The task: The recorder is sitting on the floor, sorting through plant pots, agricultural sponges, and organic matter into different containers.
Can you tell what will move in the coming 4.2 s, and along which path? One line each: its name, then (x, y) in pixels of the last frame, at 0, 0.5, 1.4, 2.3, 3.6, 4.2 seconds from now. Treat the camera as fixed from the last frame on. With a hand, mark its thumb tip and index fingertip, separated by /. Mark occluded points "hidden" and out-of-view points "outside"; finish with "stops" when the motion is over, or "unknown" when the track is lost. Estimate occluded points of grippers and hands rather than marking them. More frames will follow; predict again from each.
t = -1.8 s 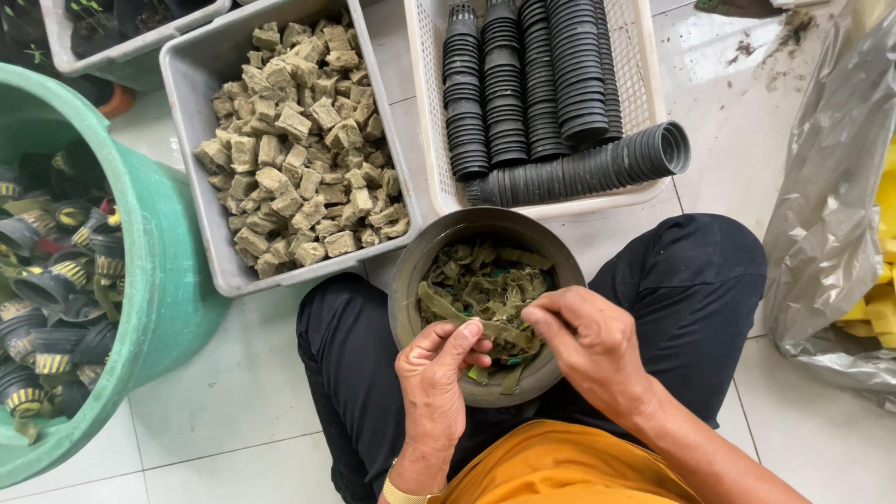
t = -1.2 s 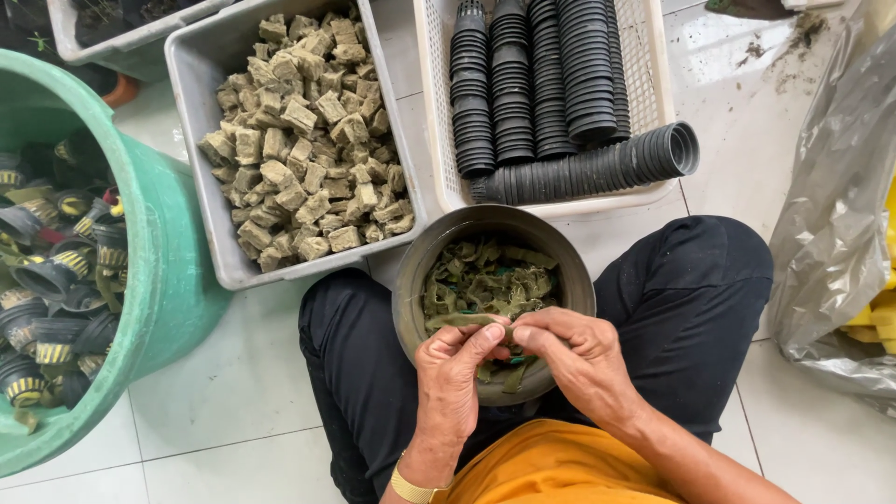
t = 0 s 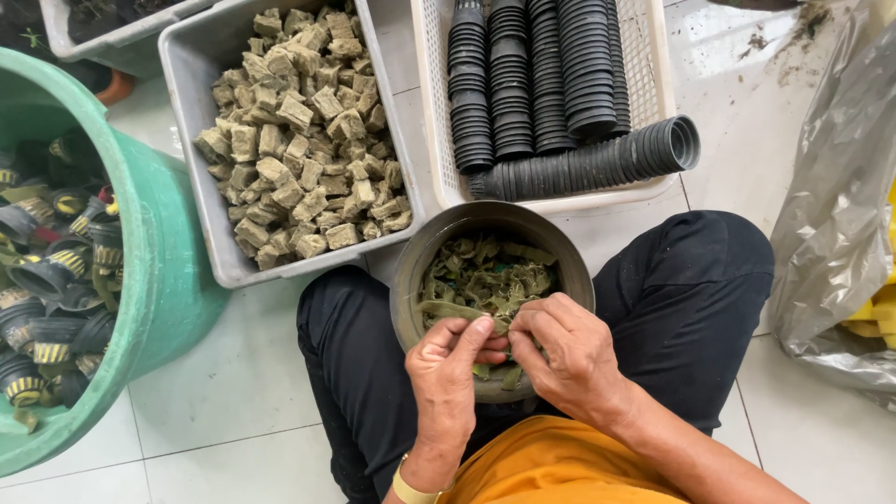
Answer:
olive green fabric strip: (479, 316) (484, 318) (476, 337) (496, 332) (485, 320) (475, 322)
left hand: (481, 322)/(484, 321) (486, 323)/(490, 322) (482, 343)/(484, 336) (493, 343)/(493, 331) (484, 326)/(483, 322) (474, 324)/(471, 321)
right hand: (517, 330)/(518, 324) (509, 336)/(508, 327) (530, 309)/(535, 311) (532, 343)/(530, 329) (520, 346)/(521, 329) (517, 335)/(520, 319)

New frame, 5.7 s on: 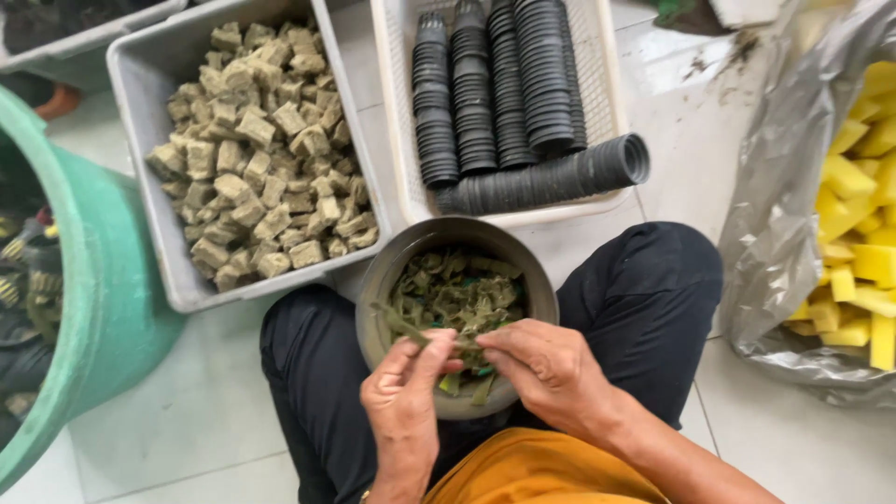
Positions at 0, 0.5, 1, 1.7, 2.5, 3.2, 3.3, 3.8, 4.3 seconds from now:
long stack of black net pots: (543, 181) (568, 189) (559, 184) (515, 212) (560, 168) (439, 102) (433, 100) (427, 66) (421, 59)
olive green fabric strip: (437, 340) (492, 167) (493, 168) (474, 175) (531, 60) outside outside outside outside
left hand: (439, 343)/(446, 335) (484, 192)/(478, 198) (483, 196)/(472, 201) (454, 192)/(454, 192) (504, 92)/(500, 98) (456, 20)/(448, 32) (461, 21)/(453, 32) outside/(404, 5) outside
right hand: (498, 348)/(494, 328) (610, 187)/(649, 141) (605, 180)/(639, 156) (555, 228)/(593, 179) (637, 205)/(623, 200) (455, 150)/(449, 166) (442, 145)/(438, 165) (419, 139)/(454, 142) (431, 157)/(453, 122)

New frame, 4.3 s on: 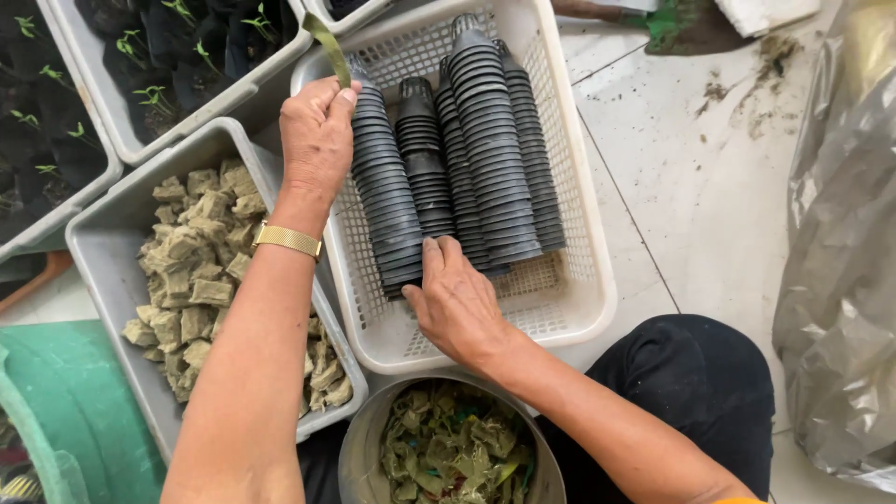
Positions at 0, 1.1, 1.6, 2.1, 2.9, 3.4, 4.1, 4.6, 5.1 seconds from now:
long stack of black net pots: (384, 175) (410, 213) stops
stack of black net pots: (493, 146) (474, 148) (462, 152) (462, 193) stops
olive green fabric strip: (332, 50) (448, 17) (437, 25) (266, 300) outside outside outside outside outside
left hand: (349, 88)/(355, 85) (452, 32)/(451, 25) (436, 48)/(430, 39) (308, 334)/(319, 342) outside outside outside/(444, 497) outside outside
right hand: (411, 284)/(433, 235) (478, 254)/(533, 195) (461, 261)/(511, 196) (470, 277)/(522, 209) outside outside (489, 282)/(495, 274) outside/(480, 498) outside

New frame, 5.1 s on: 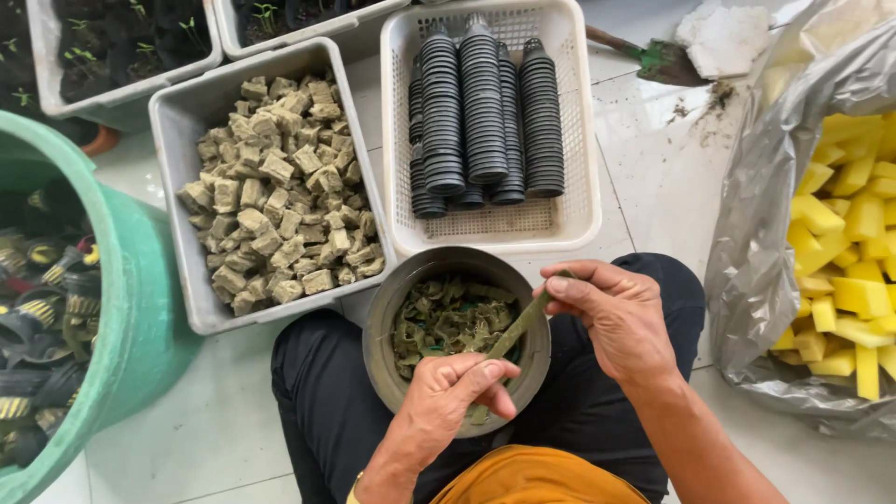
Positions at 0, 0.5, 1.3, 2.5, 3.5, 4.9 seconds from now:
olive green fabric strip: (518, 328) (544, 295) (533, 320) (536, 308) hidden hidden
left hand: (495, 367)/(514, 378) (481, 398)/(486, 378) (524, 351)/(523, 352) (430, 322)/(439, 327) (443, 351)/(439, 338) (490, 380)/(487, 349)
right hand: (560, 283)/(551, 273) (597, 261)/(586, 249) (570, 309)/(554, 285) (548, 303)/(548, 301) (502, 347)/(500, 341) (508, 349)/(509, 336)

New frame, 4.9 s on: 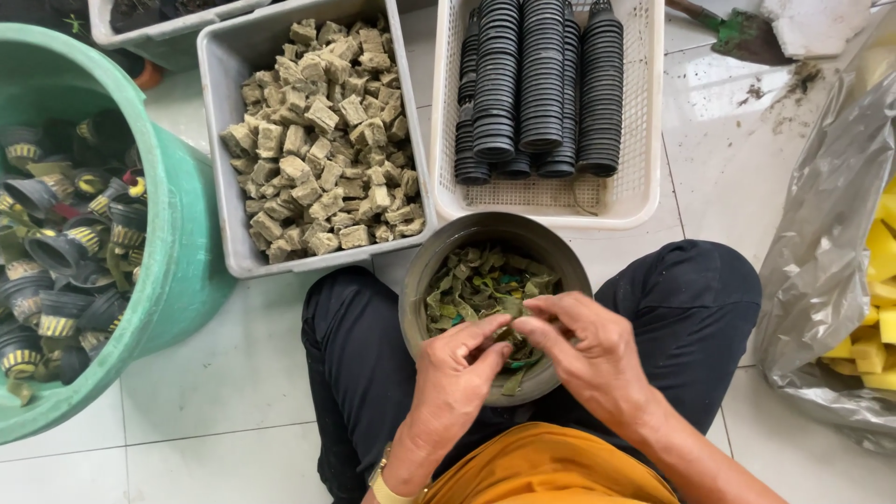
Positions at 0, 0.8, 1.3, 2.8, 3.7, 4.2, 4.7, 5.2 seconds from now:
olive green fabric strip: hidden (526, 322) (517, 330) (504, 325) (504, 317) (506, 323) (495, 318) (493, 317)
left hand: (509, 347)/(508, 317) (523, 338)/(524, 310) (523, 342)/(524, 327) (495, 321)/(498, 322) (497, 330)/(498, 318) (478, 313)/(480, 310) (462, 309)/(474, 313) (460, 311)/(470, 313)
right hand: (531, 318)/(533, 305) (543, 328)/(530, 314) (533, 323)/(530, 312) (526, 339)/(526, 321) (521, 334)/(522, 321) (525, 336)/(527, 317) (517, 341)/(521, 321) (512, 344)/(518, 315)

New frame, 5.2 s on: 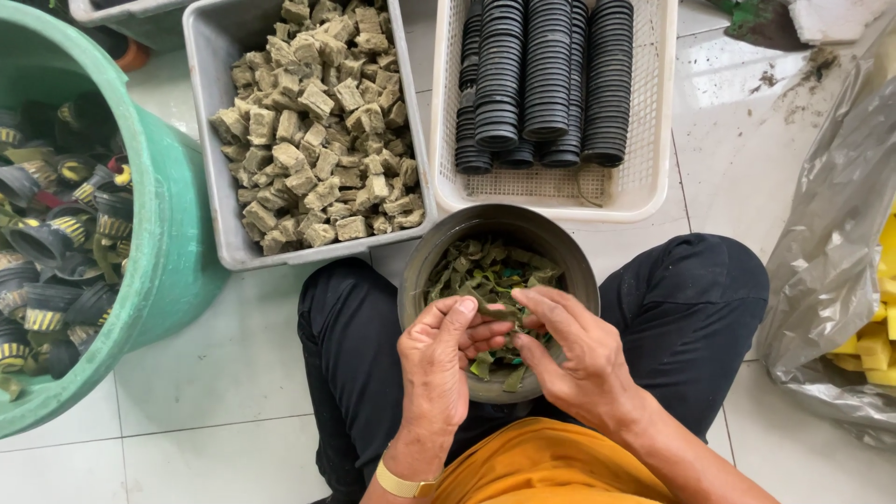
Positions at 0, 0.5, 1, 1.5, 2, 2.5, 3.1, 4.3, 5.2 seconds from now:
olive green fabric strip: (498, 309) (500, 313) (532, 298) (595, 260) (496, 315) (496, 313) (489, 323) (547, 374) (547, 228)
left hand: (463, 302)/(474, 305) (485, 311)/(483, 311) (522, 340)/(525, 330) (519, 355)/(516, 352) (466, 303)/(480, 303) (428, 298)/(434, 290) (470, 322)/(483, 312) (500, 326)/(496, 313) (482, 230)/(484, 219)
right hand: (519, 338)/(526, 308) (531, 336)/(533, 321) (528, 317)/(523, 307) (586, 275)/(579, 260) (530, 337)/(526, 313) (569, 334)/(558, 336) (561, 330)/(575, 285) (535, 363)/(519, 381) (619, 229)/(611, 234)

